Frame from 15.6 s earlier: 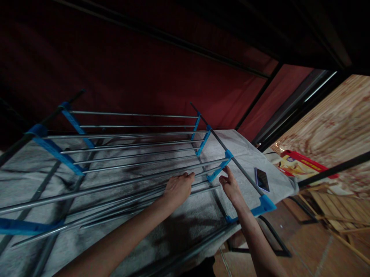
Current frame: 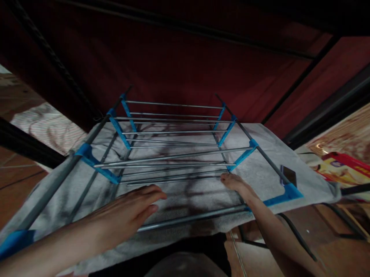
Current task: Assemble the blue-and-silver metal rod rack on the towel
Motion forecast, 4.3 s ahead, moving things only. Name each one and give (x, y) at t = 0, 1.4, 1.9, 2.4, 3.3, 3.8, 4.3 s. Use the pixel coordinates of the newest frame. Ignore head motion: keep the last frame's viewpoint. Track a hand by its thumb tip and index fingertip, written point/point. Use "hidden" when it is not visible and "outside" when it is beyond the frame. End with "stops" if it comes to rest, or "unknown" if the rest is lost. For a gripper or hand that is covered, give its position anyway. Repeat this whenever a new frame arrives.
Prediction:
left hand: (158, 204)/(170, 201) (183, 175)/(191, 171) (184, 176)/(192, 172) (183, 176)/(193, 172) (183, 177)/(191, 173) (181, 177)/(192, 174) (185, 177)/(189, 174)
right hand: (221, 180)/(221, 180) (226, 169)/(227, 169) unknown

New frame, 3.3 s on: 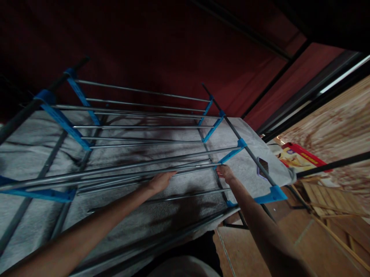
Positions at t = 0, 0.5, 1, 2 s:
blue-and-silver rod rack: (150, 149) (152, 152) (155, 158) (155, 158)

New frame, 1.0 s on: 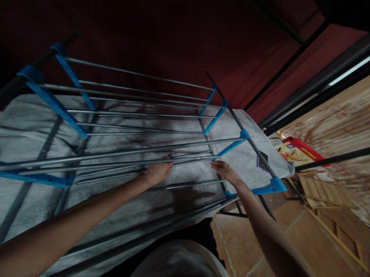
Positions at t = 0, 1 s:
thin silver metal rod: (151, 168) (161, 167)
right hand: (210, 166)/(207, 165) (158, 175)/(153, 170)

